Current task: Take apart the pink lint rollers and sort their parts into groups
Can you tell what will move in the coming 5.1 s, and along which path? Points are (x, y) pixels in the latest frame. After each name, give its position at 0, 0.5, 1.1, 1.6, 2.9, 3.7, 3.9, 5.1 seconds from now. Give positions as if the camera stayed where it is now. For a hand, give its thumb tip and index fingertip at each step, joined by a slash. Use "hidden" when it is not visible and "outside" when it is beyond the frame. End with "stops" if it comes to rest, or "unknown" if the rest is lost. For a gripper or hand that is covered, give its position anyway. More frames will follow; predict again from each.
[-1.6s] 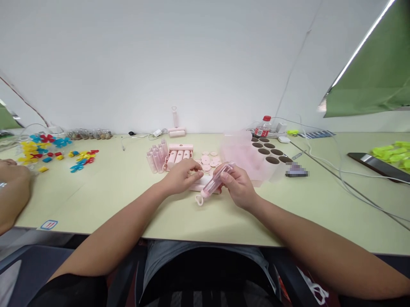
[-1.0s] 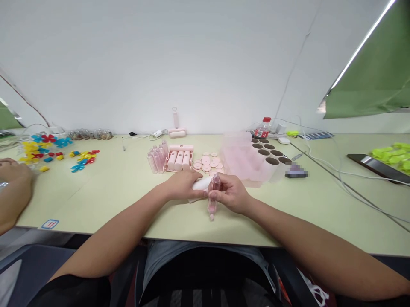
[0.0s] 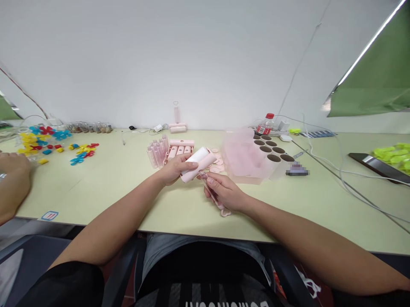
clear pink handle with heart loop: (215, 195) (216, 195) (215, 195) (215, 197) (207, 188) (206, 187) (206, 184) (206, 178)
pink roller head with white roll: (198, 164) (198, 164) (200, 166) (200, 169) (193, 161) (192, 161) (192, 157) (194, 151)
translucent pink roller cover: (239, 136) (239, 136) (239, 136) (239, 136) (239, 136) (238, 132) (237, 124) (192, 134)
left hand: (219, 166)/(221, 163) (220, 166)/(219, 163) (223, 171)/(221, 167) (224, 174)/(225, 167) (219, 163)/(216, 160) (252, 141)/(255, 122) (251, 125)/(250, 116) (202, 142)/(210, 135)

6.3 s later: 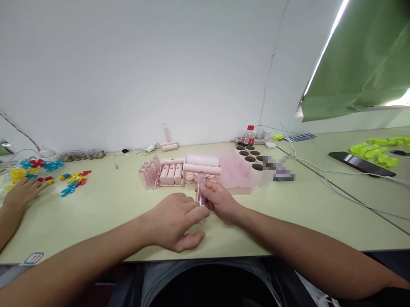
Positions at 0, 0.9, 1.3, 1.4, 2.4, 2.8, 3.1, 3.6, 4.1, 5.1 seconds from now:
clear pink handle with heart loop: (201, 190) (180, 113) (170, 131) (170, 132) (173, 131) (171, 133) (164, 136) stops
pink roller head with white roll: (202, 168) (196, 125) (172, 145) (172, 145) (175, 145) (173, 146) (171, 148) (166, 152) stops
translucent pink roller cover: (202, 160) (198, 128) (172, 149) (172, 149) (175, 149) (173, 148) (171, 150) (166, 154) stops
white lint roll with cardboard core: (268, 172) (268, 172) (268, 172) (268, 172) (268, 172) (268, 172) (268, 172) (279, 166) (280, 170) (208, 187)
round pink end cap: hidden hidden hidden hidden hidden (197, 175) (197, 175) (201, 185) hidden hidden
left hand: (222, 232)/(226, 220) (187, 103)/(187, 112) (183, 126)/(181, 129) (182, 130)/(181, 131) (187, 127)/(183, 124) (183, 135)/(180, 134) (211, 149)/(211, 151) (218, 189)/(223, 188) (224, 189)/(226, 191) (226, 193)/(225, 189)
right hand: (219, 187)/(219, 195) (224, 183)/(218, 182) (215, 198)/(213, 198) (214, 199)/(213, 200) (214, 212)/(212, 214) (212, 215)/(212, 215) (212, 210)/(211, 209) (291, 168)/(292, 157) (292, 170)/(300, 163) (224, 191)/(227, 174)

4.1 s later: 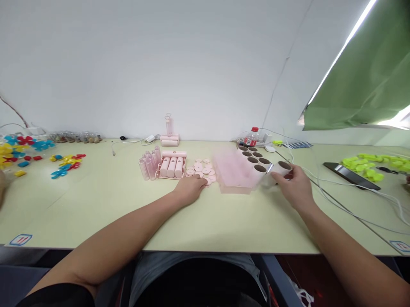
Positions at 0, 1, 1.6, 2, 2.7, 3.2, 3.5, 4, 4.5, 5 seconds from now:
white lint roll with cardboard core: (279, 172) (210, 181) (207, 188) (202, 195) (204, 196) stops
left hand: (223, 185)/(224, 187) (225, 189)/(224, 185) (220, 184)/(221, 178) (217, 172)/(210, 173) (219, 177)/(218, 173) (219, 177)/(220, 174) (219, 178)/(221, 174) (220, 179)/(224, 177) (219, 179)/(224, 176) (220, 177)/(228, 176)
right hand: (291, 173)/(299, 167) (227, 187)/(231, 170) (224, 193)/(226, 175) (219, 200)/(215, 181) (217, 196)/(218, 189) (216, 195)/(216, 186) (217, 193)/(215, 183) (217, 191)/(216, 183) stops

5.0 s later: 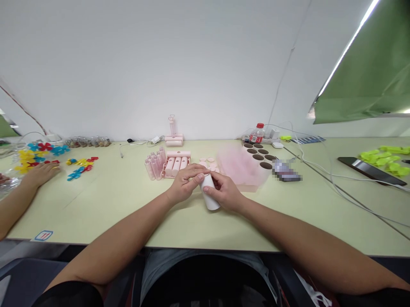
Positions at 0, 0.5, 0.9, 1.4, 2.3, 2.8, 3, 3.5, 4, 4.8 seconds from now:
white lint roll with cardboard core: (210, 193) (210, 191) (221, 179) (219, 177) (219, 182) (219, 172) (219, 168) (217, 166) (218, 166) (208, 173)
round pink end cap: (206, 174) (208, 173) (226, 158) hidden hidden hidden hidden hidden hidden (219, 180)
round pink end cap: hidden hidden (206, 187) (206, 186) (201, 174) (200, 173) (198, 169) (197, 169) (197, 169) hidden
left hand: (223, 175)/(232, 174) (224, 177)/(234, 173) (224, 176)/(228, 171) (229, 191)/(226, 186) (225, 175)/(217, 174) (220, 171)/(225, 172) (217, 167)/(220, 169) (217, 169)/(221, 164) (219, 170)/(223, 164) (215, 167)/(219, 160)
right hand: (222, 188)/(220, 179) (223, 186)/(222, 180) (241, 171)/(242, 158) (241, 171)/(241, 160) (239, 175)/(238, 164) (244, 170)/(248, 154) (244, 170)/(248, 152) (245, 168)/(248, 154) (245, 168)/(247, 155) (234, 185)/(238, 152)

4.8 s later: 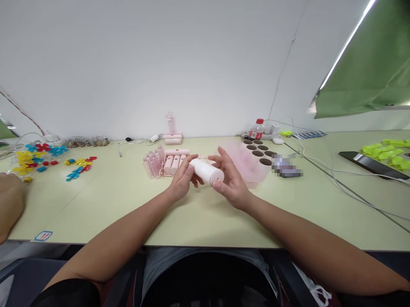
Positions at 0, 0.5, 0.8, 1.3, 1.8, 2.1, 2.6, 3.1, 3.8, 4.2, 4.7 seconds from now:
white lint roll with cardboard core: (206, 171) (216, 180) (232, 181) (212, 177) (208, 180) (207, 178) (209, 176) (214, 167) (215, 170) (214, 176) (208, 188)
round pink end cap: (217, 178) (218, 202) (233, 212) (215, 198) (212, 199) (211, 197) (214, 192) hidden hidden hidden hidden
pink roller frame: (177, 152) (177, 152) (177, 152) (177, 152) (177, 152) (182, 151) (191, 137) (201, 146) (207, 160) (207, 165) (203, 177)
left hand: (213, 165)/(218, 157) (220, 168)/(224, 163) (226, 178)/(226, 173) (215, 170)/(216, 168) (199, 151)/(202, 147) (199, 156)/(197, 156) (205, 144)/(205, 145) (213, 160)/(214, 148) (222, 170)/(226, 157) (225, 173)/(228, 157) (229, 183)/(233, 172)
right hand: (233, 183)/(237, 149) (228, 209)/(230, 168) (237, 218)/(253, 168) (226, 208)/(229, 164) (224, 211)/(222, 167) (223, 210)/(222, 167) (226, 202)/(225, 164) (244, 166)/(229, 160) (242, 165)/(229, 163) (236, 170)/(225, 164) (230, 175)/(218, 183)

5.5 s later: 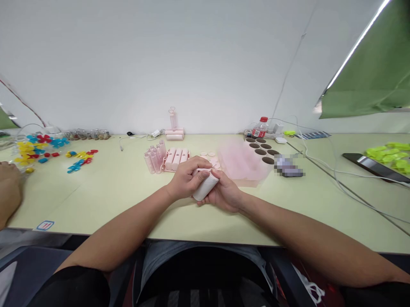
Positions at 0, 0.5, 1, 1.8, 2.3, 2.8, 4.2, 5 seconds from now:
left hand: (228, 173)/(232, 169) (228, 171)/(231, 170) (230, 175)/(234, 172) (231, 178)/(233, 174) (232, 178)/(234, 175) (232, 178)/(234, 175) (235, 186)/(236, 172) (235, 186)/(236, 173)

